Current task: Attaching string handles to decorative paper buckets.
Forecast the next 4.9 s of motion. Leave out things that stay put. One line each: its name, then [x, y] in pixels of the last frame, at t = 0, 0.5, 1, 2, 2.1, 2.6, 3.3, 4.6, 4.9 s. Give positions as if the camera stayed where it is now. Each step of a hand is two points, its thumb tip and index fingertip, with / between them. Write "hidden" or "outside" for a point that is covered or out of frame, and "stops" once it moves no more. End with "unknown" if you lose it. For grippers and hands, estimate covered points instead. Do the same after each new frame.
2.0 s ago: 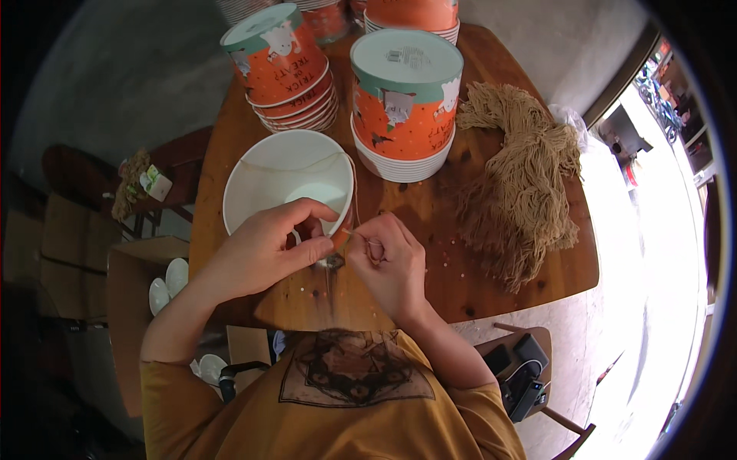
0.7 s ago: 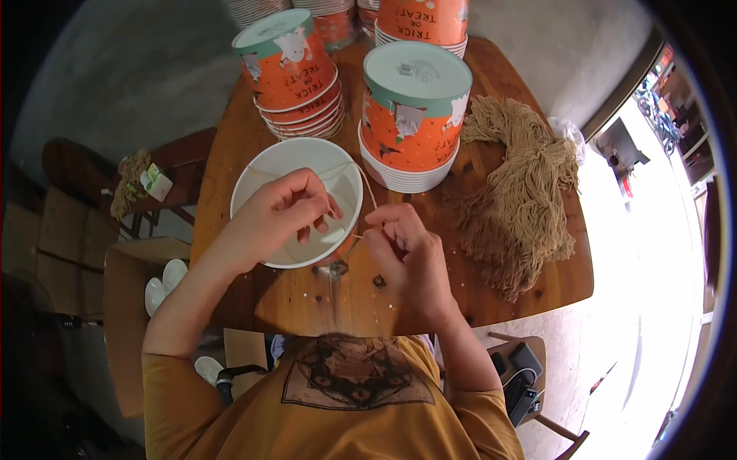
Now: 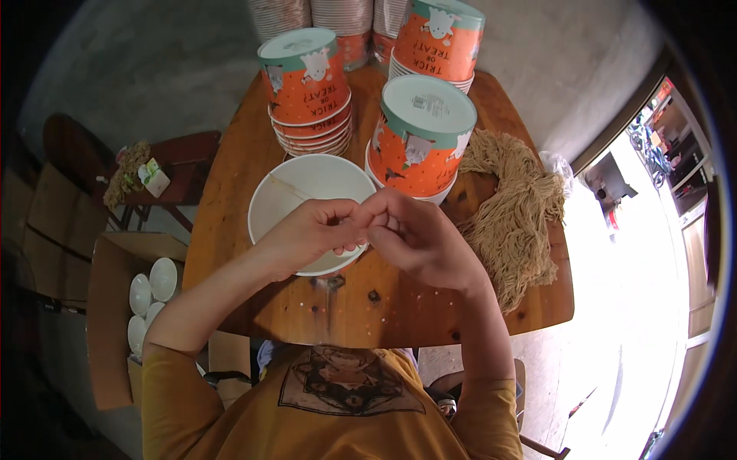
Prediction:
orange Halloween paper bucket: [313, 213] [320, 212] [324, 211] [328, 212] [329, 212] [328, 212] [332, 212] [338, 214] [337, 215]
tan twine string: [306, 195] [321, 198] [313, 197] [317, 197] [317, 196] [314, 196] [320, 194] [324, 197] [326, 199]
left hand: [365, 233]/[369, 232] [374, 241]/[375, 245] [375, 237]/[378, 236] [377, 244]/[379, 239] [374, 239]/[378, 235] [374, 240]/[378, 234] [385, 229]/[383, 235] [384, 246]/[390, 242] [376, 254]/[384, 238]
right hand: [374, 234]/[364, 227] [386, 213]/[387, 202] [384, 252]/[392, 240] [377, 260]/[383, 251] [372, 260]/[380, 250] [378, 264]/[367, 256] [397, 238]/[393, 225] [385, 264]/[393, 256] [391, 256]/[400, 243]

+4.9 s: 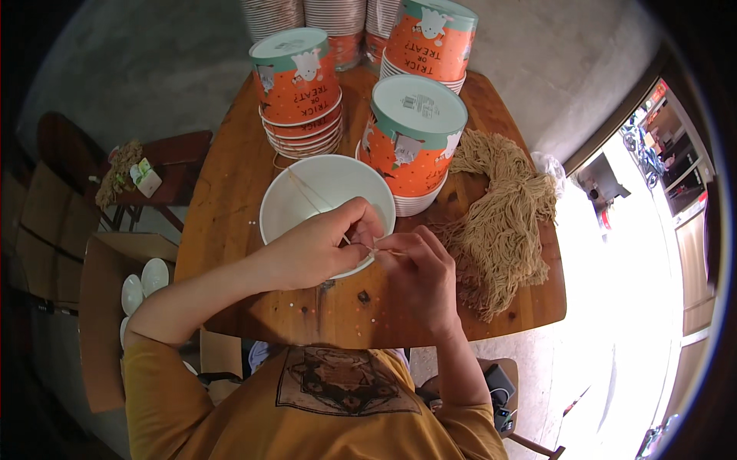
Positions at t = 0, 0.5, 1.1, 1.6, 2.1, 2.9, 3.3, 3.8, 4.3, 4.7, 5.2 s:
left hand: [366, 254]/[374, 239] [365, 254]/[374, 231] [372, 252]/[408, 218] [368, 248]/[366, 238] [366, 246]/[358, 235] [372, 240]/[374, 214] [375, 237]/[378, 215] [375, 247]/[386, 217] [366, 246]/[365, 238] [372, 246]/[369, 242] [373, 245]/[368, 243]
right hand: [381, 256]/[390, 243] [381, 253]/[386, 244] [383, 252]/[390, 243] [382, 253]/[390, 249] [379, 258]/[385, 259] [383, 249]/[390, 249] [391, 246]/[397, 236] [385, 246]/[392, 239] [390, 248]/[399, 240] [395, 247]/[402, 241] [384, 252]/[392, 231]

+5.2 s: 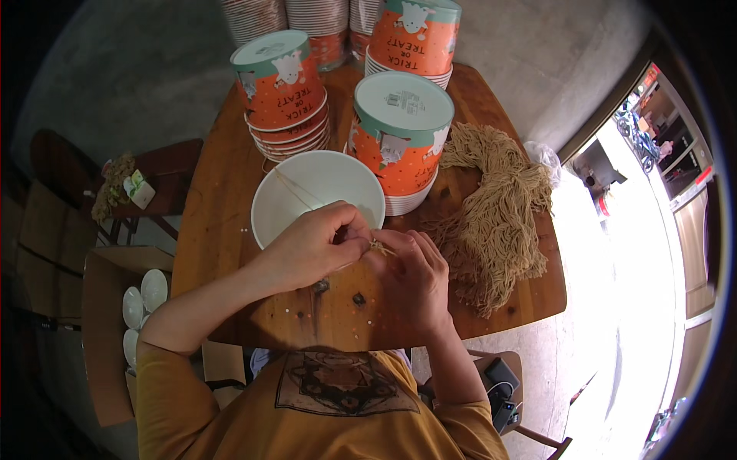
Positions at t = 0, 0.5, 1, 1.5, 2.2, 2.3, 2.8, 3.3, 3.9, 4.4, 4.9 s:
orange Halloween paper bucket: [318, 209] [324, 212] [324, 210] [323, 212] [323, 214] [329, 213] [325, 216] [315, 218] [315, 219] [310, 223] [285, 246]
tan twine string: [304, 198] [313, 197] [314, 194] [314, 201] [314, 202] [321, 201] [330, 215] [328, 193] [328, 191] [323, 198] [316, 229]
left hand: [362, 248]/[357, 246] [358, 247]/[351, 245] [359, 248]/[354, 241] [368, 253]/[365, 246] [369, 254]/[363, 253] [370, 256]/[363, 253] [346, 284]/[336, 271] [284, 280]/[279, 268] [301, 264]/[290, 262] [301, 292]/[298, 280] [229, 261]/[235, 253]
right hand: [374, 254]/[381, 233] [386, 258]/[392, 246] [392, 259]/[394, 248] [390, 257]/[394, 242] [392, 257]/[393, 254] [391, 258]/[396, 255] [398, 250]/[401, 237] [326, 235]/[331, 231] [322, 215]/[334, 222] [319, 218]/[329, 224] [338, 274]/[331, 255]

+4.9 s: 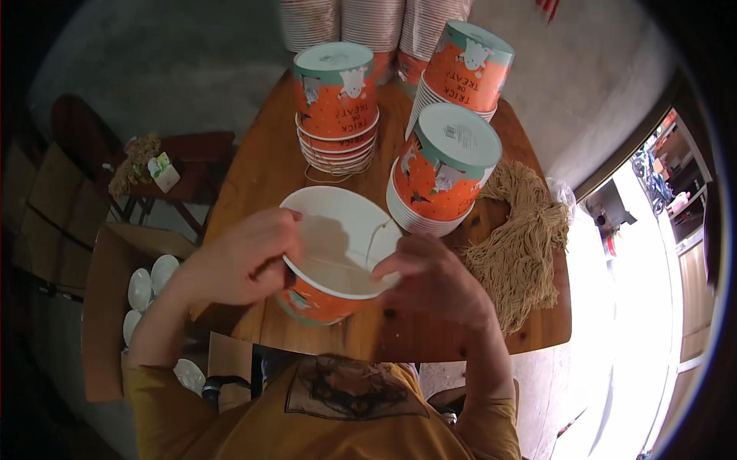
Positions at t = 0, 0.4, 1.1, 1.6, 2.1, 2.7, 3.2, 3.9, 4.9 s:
orange Halloween paper bucket: [336, 255] [253, 103] [338, 92] stops
orange Halloween paper bucket: [447, 162] [447, 162] [447, 162] [448, 162] [481, 117] [348, 207] [342, 222] stops
left hand: [278, 263]/[290, 256] [142, 151]/[152, 131] [311, 233]/[317, 226] [403, 231]/[395, 202] [405, 197]/[396, 170] [329, 240]/[330, 229] [357, 272]/[356, 261] [365, 277]/[360, 265] [353, 296]/[361, 289]
right hand: [383, 288]/[380, 269] [343, 93]/[335, 106] [359, 161]/[362, 152] [446, 156]/[453, 138] [495, 127]/[511, 118] [486, 264]/[481, 252] [476, 272]/[475, 259] [455, 274]/[462, 263] [374, 299]/[376, 297]

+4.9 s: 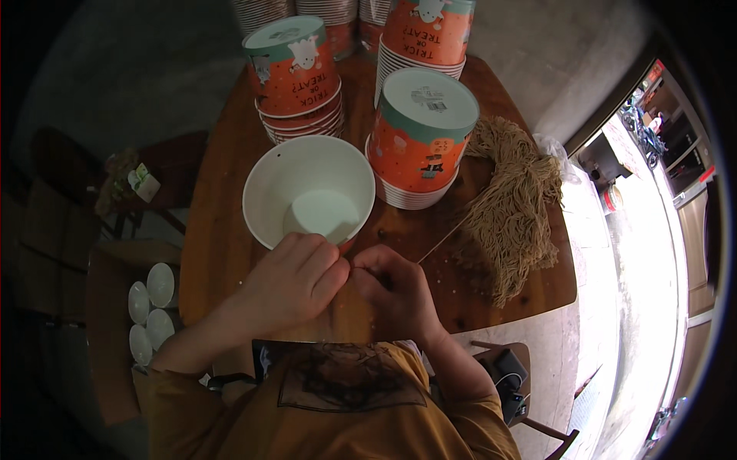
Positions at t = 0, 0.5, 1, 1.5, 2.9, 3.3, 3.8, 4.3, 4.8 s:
tan twine string: [431, 252] [427, 252] [416, 254] [416, 254] [360, 205] [358, 207] [381, 232] [385, 232] [381, 227]
left hand: [328, 275]/[334, 266] [328, 269]/[327, 254] [332, 252]/[341, 227] [337, 232]/[343, 227] [353, 220]/[359, 216] [368, 234]/[373, 238] [373, 225]/[377, 231] [367, 228]/[371, 225] [368, 219]/[370, 219]
right hand: [352, 276]/[354, 273] [353, 265]/[361, 262] [348, 249]/[365, 241] [346, 245]/[362, 237] [372, 216]/[374, 209] [375, 179]/[360, 178] [389, 233]/[392, 223] [387, 230]/[389, 228] [391, 225]/[388, 217]

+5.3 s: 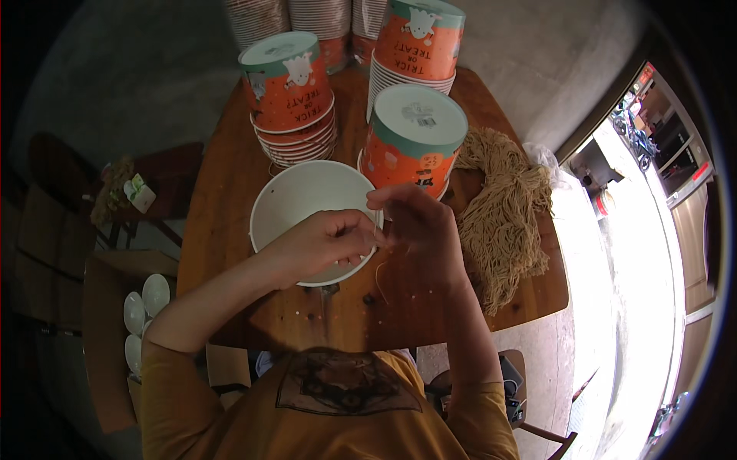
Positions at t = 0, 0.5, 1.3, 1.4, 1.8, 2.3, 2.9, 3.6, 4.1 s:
orange Halloween paper bucket: [317, 221] [315, 220] [319, 220] [320, 219] [321, 219] [326, 215] stops
left hand: [375, 239]/[376, 247] [376, 238]/[376, 244] [365, 250]/[370, 236] [368, 250]/[373, 232] [366, 253]/[378, 226] [361, 251]/[378, 225] [361, 249]/[355, 240] [368, 253]/[373, 217] [374, 244]/[379, 216]
right hand: [390, 214]/[376, 205] [381, 246]/[391, 238] [414, 238]/[409, 227] [397, 245]/[398, 229] [381, 246]/[390, 240] [377, 250]/[388, 242] [372, 256]/[382, 252] [383, 249]/[393, 246] [393, 249]/[399, 239]

